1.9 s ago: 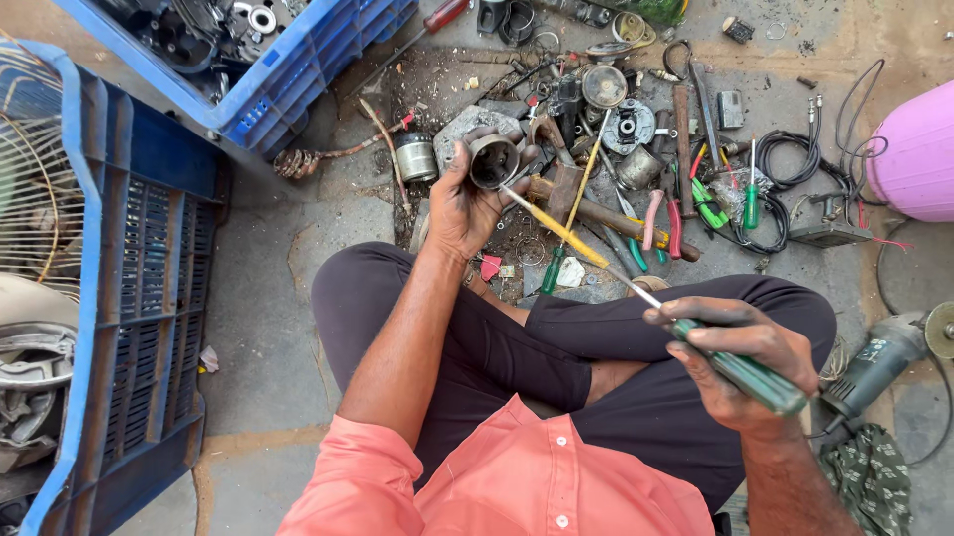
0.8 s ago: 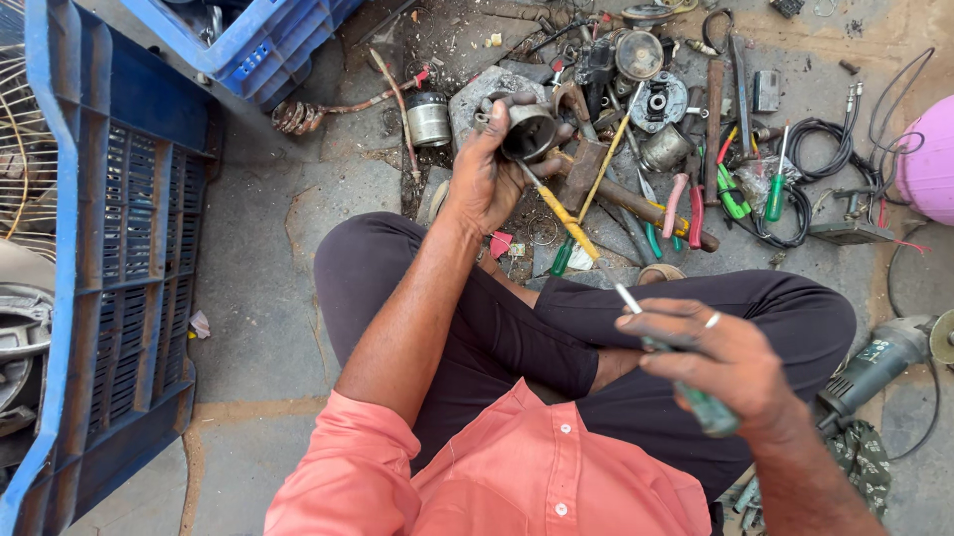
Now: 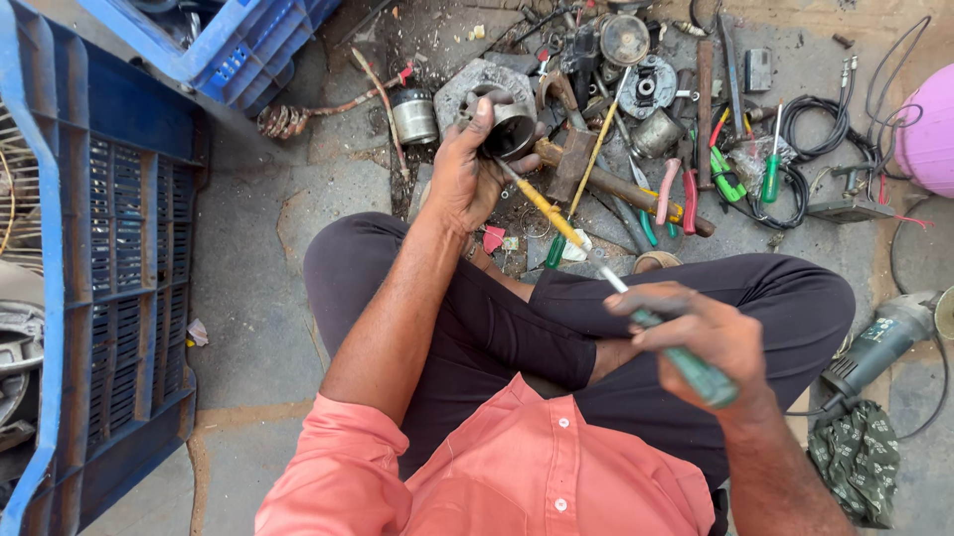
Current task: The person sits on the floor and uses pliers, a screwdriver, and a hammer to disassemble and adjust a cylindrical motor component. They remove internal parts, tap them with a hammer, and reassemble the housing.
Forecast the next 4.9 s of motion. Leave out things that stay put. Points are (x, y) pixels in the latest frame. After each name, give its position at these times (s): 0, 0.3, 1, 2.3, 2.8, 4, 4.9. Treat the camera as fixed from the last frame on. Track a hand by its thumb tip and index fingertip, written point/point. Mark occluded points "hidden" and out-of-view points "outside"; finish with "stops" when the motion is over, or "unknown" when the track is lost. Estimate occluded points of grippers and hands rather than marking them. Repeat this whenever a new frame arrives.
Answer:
long screwdriver with green handle and thick yellow sleeve: (599, 265) (552, 278) (544, 260) (538, 269) (526, 265) (582, 253) (713, 202)
flanged round metal housing: (504, 128) (497, 121) (481, 115) (444, 130) (438, 128) (464, 127) (496, 115)
left hand: (475, 102)/(506, 99) (460, 99)/(497, 99) (431, 94)/(469, 87) (393, 97)/(439, 103) (379, 108)/(429, 101) (422, 114)/(454, 88) (506, 147)/(514, 91)
right hand: (631, 343)/(630, 343) (576, 376)/(582, 362) (602, 379)/(588, 300) (595, 346)/(587, 305) (578, 347)/(573, 305) (637, 346)/(648, 309) (709, 315)/(727, 275)

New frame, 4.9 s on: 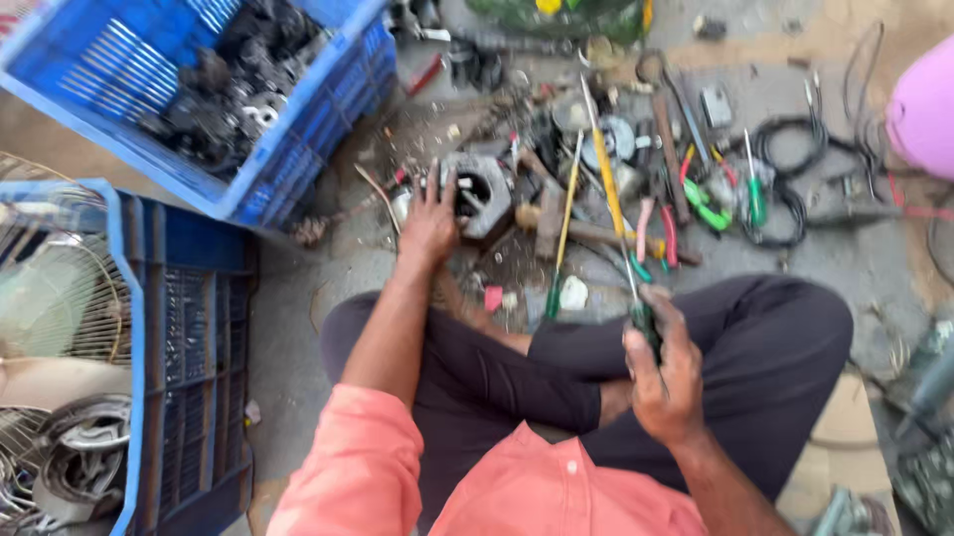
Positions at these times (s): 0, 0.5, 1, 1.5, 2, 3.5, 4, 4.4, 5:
long screwdriver with green handle and thick yellow sleeve: (620, 231) (590, 255) (523, 269) (511, 268) (566, 251) hidden (502, 236) stops
flanged round metal housing: (443, 191) (439, 172) (434, 181) (432, 182) (422, 176) (420, 195) (519, 174) (544, 172) (909, 162)
left hand: (460, 215)/(453, 169) (439, 178)/(432, 156) (394, 180)/(426, 160) (389, 178)/(426, 169) (439, 192)/(412, 162) (375, 178)/(427, 168) (439, 171)/(466, 163) (428, 158)/(443, 152) (440, 147)/(450, 138)
right hand: (633, 338)/(644, 296) (614, 336)/(620, 297) (573, 334)/(569, 297) (561, 332)/(563, 298) (592, 326)/(603, 294) (423, 237)/(438, 165) (499, 214)/(525, 139) (542, 214)/(560, 140) (861, 164)/(926, 163)

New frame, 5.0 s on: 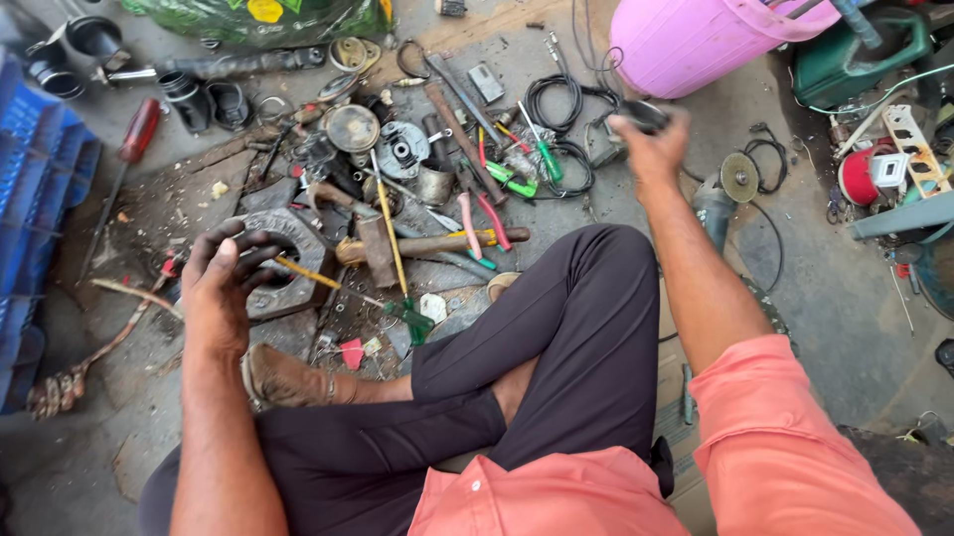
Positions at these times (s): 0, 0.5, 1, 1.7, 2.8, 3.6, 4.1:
flanged round metal housing: (641, 118) (630, 171) hidden hidden hidden hidden hidden
cup-shaped steel motor casing: (434, 185) (434, 185) (434, 185) (434, 185) (434, 185) (426, 222) (379, 326)
left hand: (230, 244)/(239, 226) (247, 253)/(251, 239) (238, 261)/(254, 246) (261, 240)/(257, 229) (178, 238)/(171, 239) (344, 299)/(299, 260) (403, 355)/(359, 299)
right hand: (613, 128)/(651, 115) (608, 178)/(641, 174) (590, 188)/(608, 156) (447, 176)/(436, 131) (444, 175)/(450, 148) (416, 257)/(417, 181) (378, 374)/(373, 335)

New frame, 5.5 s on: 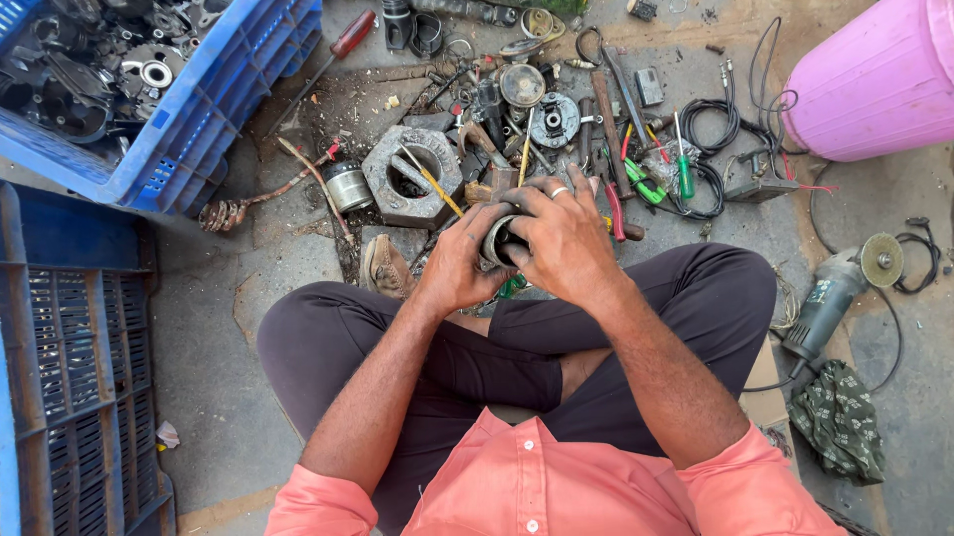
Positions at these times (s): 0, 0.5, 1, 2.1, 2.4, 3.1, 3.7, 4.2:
cup-shaped steel motor casing: (505, 241) (506, 243) (507, 244) (504, 236) (506, 236) (483, 210) (476, 204) (483, 194)
small dark inner motor part: hidden hidden hidden (549, 223) (549, 227) (588, 203) (847, 295) hidden
left hand: (515, 269)/(510, 205) (515, 273)/(510, 208) (520, 276)/(513, 209) (516, 267)/(497, 207) (523, 266)/(502, 205) (504, 236)/(476, 186) (494, 229)/(466, 185) (506, 219)/(476, 173)
right hand: (511, 251)/(511, 228) (510, 254)/(514, 227) (519, 257)/(523, 240) (528, 232)/(529, 206) (532, 229)/(537, 209) (604, 199)/(593, 184) (807, 263)/(849, 220) unknown

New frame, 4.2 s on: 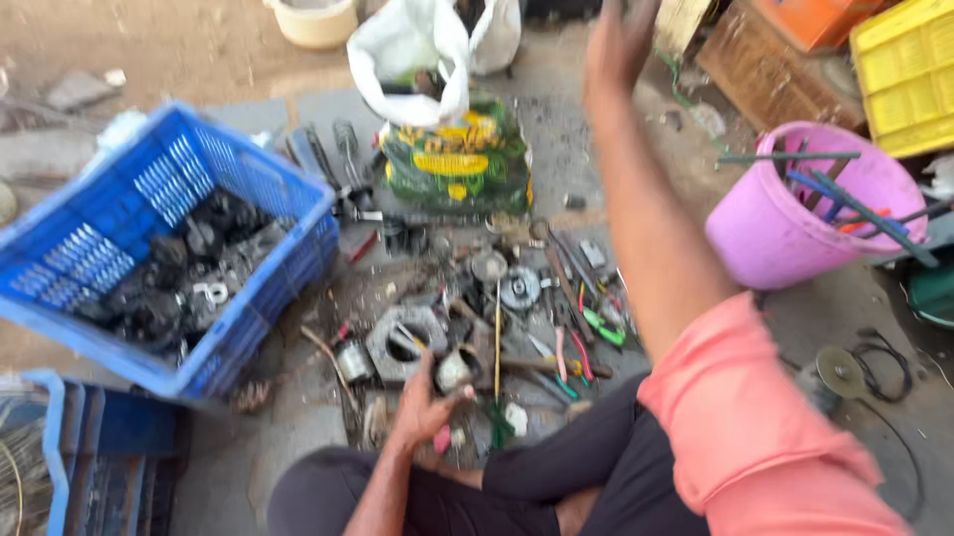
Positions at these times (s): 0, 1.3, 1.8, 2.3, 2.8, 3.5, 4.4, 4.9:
cup-shaped steel motor casing: (455, 371) (453, 399) (455, 413) (463, 422) (469, 417) (472, 395) (481, 384) (470, 380)
left hand: (474, 389)/(447, 354) (455, 441)/(457, 370) (455, 460)/(463, 379) (461, 463)/(468, 382) (462, 462)/(475, 378) (462, 439)/(475, 376) (486, 418)/(455, 363) (474, 408)/(443, 364)

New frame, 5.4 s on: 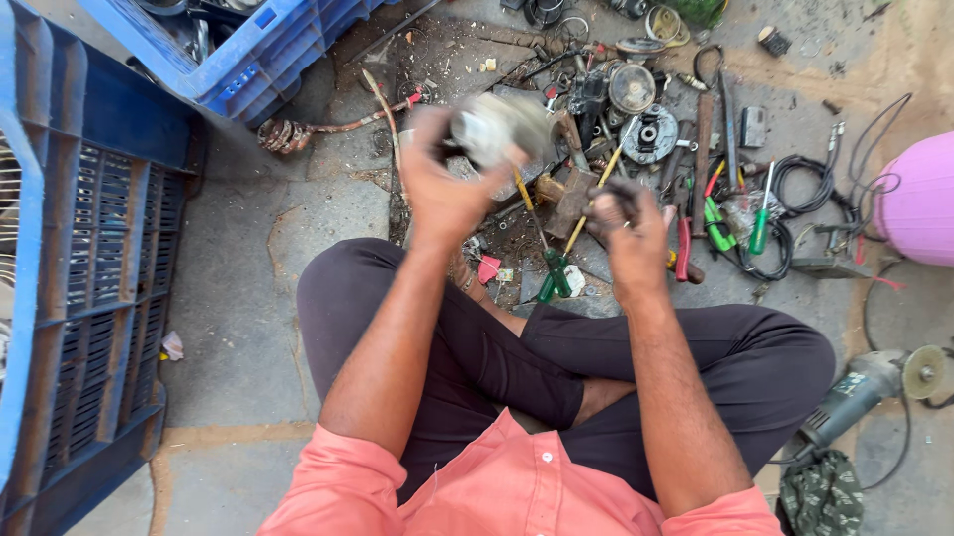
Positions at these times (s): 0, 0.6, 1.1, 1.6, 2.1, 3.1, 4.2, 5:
long screwdriver with green handle and thick yellow sleeve: (534, 217) (548, 202) (696, 176) (698, 172) (696, 174) (700, 164) stops
cup-shaped steel motor casing: (498, 131) (439, 106) (488, 150) (497, 148) (493, 146) (495, 143) (494, 136) (503, 172)
dark steel chisel bar: (729, 127) (729, 127) (729, 127) (729, 127) (729, 127) (729, 127) (729, 127) (510, 121)
left hand: (514, 155)/(472, 116) (448, 120)/(418, 92) (489, 177)/(471, 127) (498, 181)/(478, 130) (491, 182)/(465, 128) (498, 183)/(475, 121) (512, 146)/(475, 95) (507, 165)/(509, 124)
right hand: (598, 200)/(602, 185) (556, 230)/(568, 226) (677, 216)/(688, 209) (684, 210)/(690, 204) (682, 209)/(686, 203) (755, 183)/(758, 171) (757, 165)/(783, 167) (545, 130)/(521, 75)

